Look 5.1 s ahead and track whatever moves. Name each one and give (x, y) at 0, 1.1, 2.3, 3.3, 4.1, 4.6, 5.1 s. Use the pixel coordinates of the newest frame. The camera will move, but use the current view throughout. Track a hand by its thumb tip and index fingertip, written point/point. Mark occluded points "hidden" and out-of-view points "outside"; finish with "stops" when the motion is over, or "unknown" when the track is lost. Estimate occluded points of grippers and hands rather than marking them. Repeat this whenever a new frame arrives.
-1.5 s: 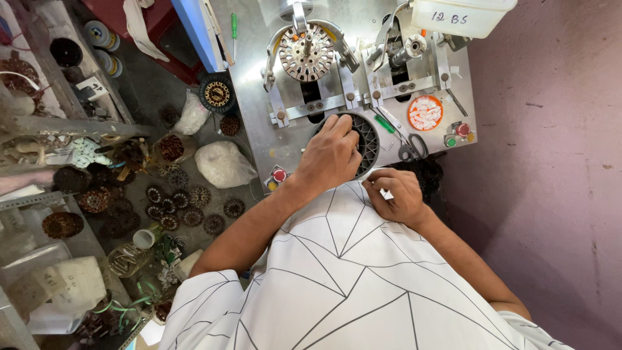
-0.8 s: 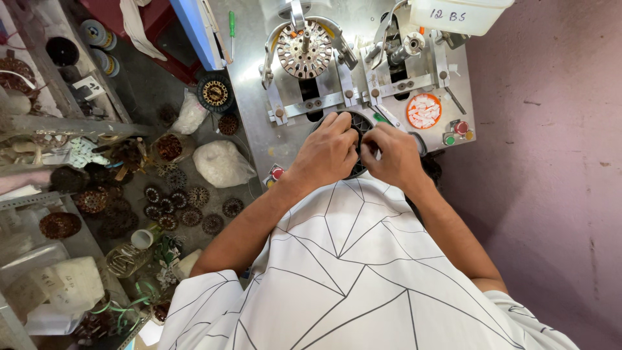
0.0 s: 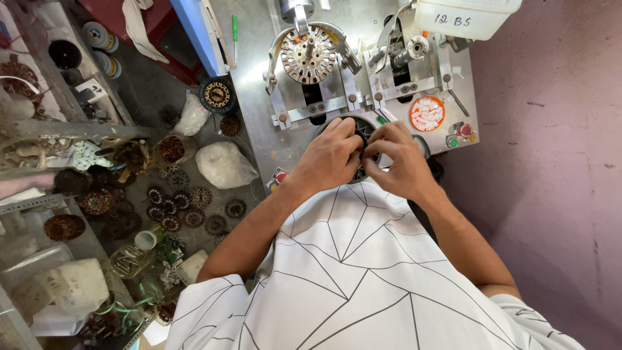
left hand: (356, 153)/(355, 152) (356, 154)/(355, 153) (356, 155)/(356, 154) (357, 147)/(354, 143) (328, 147)/(330, 149) (326, 140)/(324, 137) (331, 161)/(328, 150)
right hand: (367, 158)/(367, 152) (370, 155)/(370, 150) (368, 161)/(370, 158) (363, 149)/(377, 139) (361, 153)/(367, 149) (390, 145)/(394, 141) (401, 150)/(404, 145)

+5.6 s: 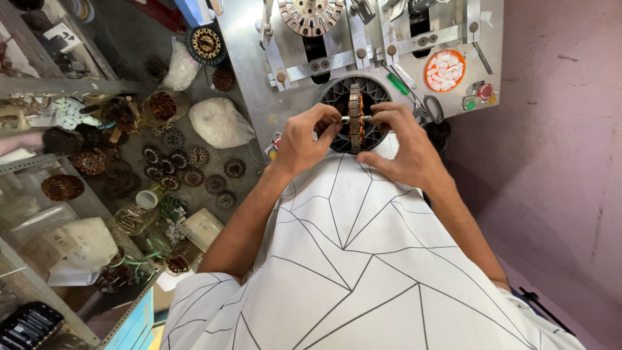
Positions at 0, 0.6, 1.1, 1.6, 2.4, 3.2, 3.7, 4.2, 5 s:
copper-wound stator with steel shaft: (356, 119) (356, 112) (371, 105) (362, 105) (346, 104) (350, 110) (342, 119) (354, 112) (355, 111)
left hand: (338, 124)/(336, 115) (344, 129)/(343, 117) (327, 149)/(323, 147) (236, 181)/(233, 175) (303, 116)/(305, 110) (321, 109)/(323, 108) (306, 75)/(310, 75) (364, 115)/(367, 80) (355, 113)/(348, 114)
right hand: (363, 155)/(374, 123) (349, 141)/(364, 110) (370, 128)/(383, 103) (357, 130)/(368, 101) (335, 157)/(332, 155) (370, 114)/(365, 111) (386, 112)/(390, 107) (414, 96)/(420, 86) (418, 96)/(424, 85)

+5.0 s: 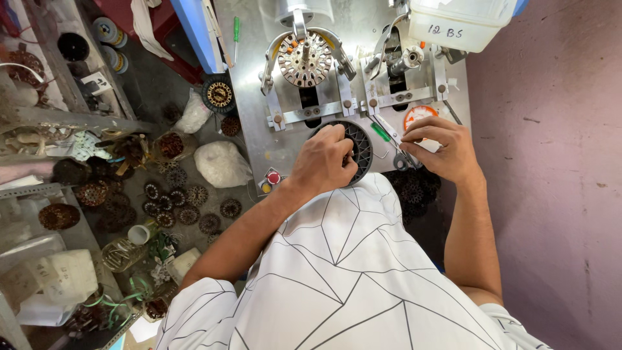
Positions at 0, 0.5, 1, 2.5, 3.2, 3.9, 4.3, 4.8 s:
left hand: (349, 157)/(343, 158) (349, 160)/(344, 157) (347, 158)/(345, 156) (350, 158)/(348, 156) (352, 159)/(349, 156) (352, 158)/(350, 156) (356, 159)/(351, 155) (351, 146)/(359, 137)
right hand: (402, 146)/(406, 137) (359, 166)/(353, 151) (362, 153)/(361, 149) (362, 164)/(362, 160) (365, 157)/(367, 155) (364, 157)/(368, 155) (367, 170)/(369, 166) (375, 163)/(376, 158)

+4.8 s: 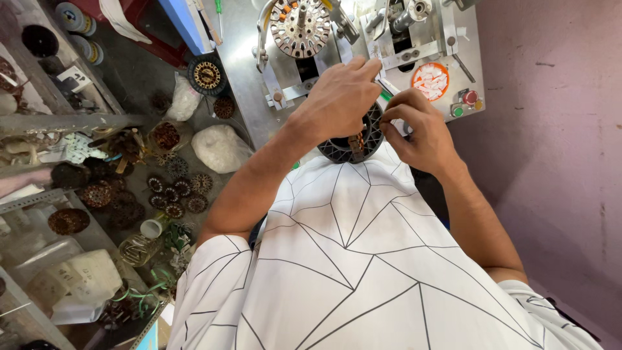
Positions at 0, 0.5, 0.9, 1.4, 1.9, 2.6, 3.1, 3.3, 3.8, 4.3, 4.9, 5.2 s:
copper-wound stator with steel shaft: (357, 136) (358, 123) (355, 125) (357, 124) (361, 123) (361, 130) stops
black-handled scissors: (393, 89) (393, 89) (393, 89) (393, 89) (424, 99) (440, 116) (478, 172) (439, 185) (419, 178) (420, 176) stops
left hand: (357, 113)/(364, 101) (364, 121)/(365, 112) (337, 118)/(337, 117) (339, 126)/(344, 115) (323, 137)/(320, 134) (374, 126)/(374, 112) (373, 120)/(373, 115) (375, 119)/(370, 115) (375, 120)/(369, 115) (376, 113)/(369, 115) (379, 112)/(372, 109) (385, 102)/(378, 103)
right hand: (385, 128)/(386, 123) (376, 114)/(374, 109) (367, 124)/(367, 117) (409, 107)/(414, 101) (429, 123)/(431, 109) (433, 138)/(440, 125) (469, 214)/(444, 199) (436, 219)/(422, 213) (424, 212)/(416, 209) (430, 211)/(416, 210) (425, 205)/(415, 204) (424, 206)/(416, 203)

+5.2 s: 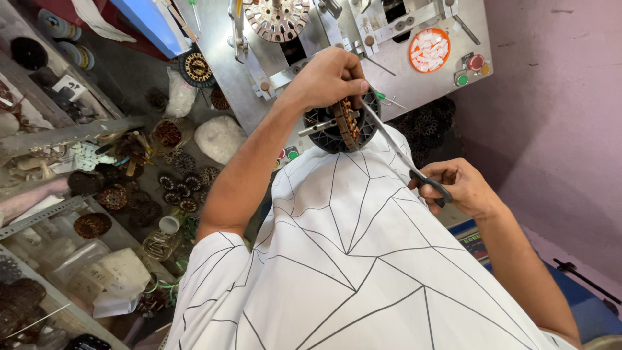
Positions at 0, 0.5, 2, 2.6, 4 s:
black-handled scissors: (408, 163) (410, 87) (365, 99) stops
white slotted stator with upright shaft: (277, 12) (277, 12) (286, 30) (278, 25) (249, 23)
left hand: (367, 85)/(360, 87) (333, 110)/(331, 112) (287, 55)/(299, 32) (286, 48)/(293, 22) (353, 126)/(348, 104)
right hand: (421, 192)/(413, 187) (418, 109)/(420, 96) (387, 123)/(387, 119) (386, 127)/(387, 125) (363, 115)/(355, 112)

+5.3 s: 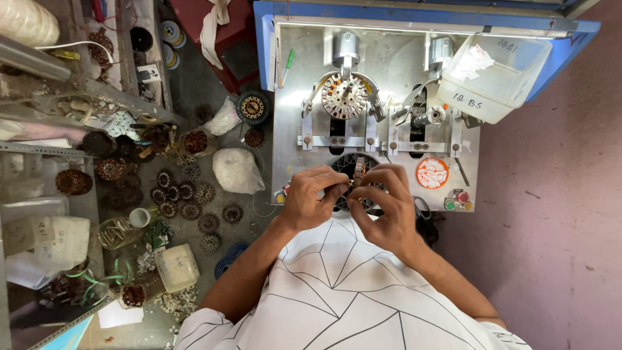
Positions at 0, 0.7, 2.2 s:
left hand: (345, 186)/(347, 180) (350, 183)/(354, 170) (346, 200)/(345, 193)
right hand: (353, 193)/(354, 186) (361, 183)/(363, 175) (358, 196)/(355, 188)

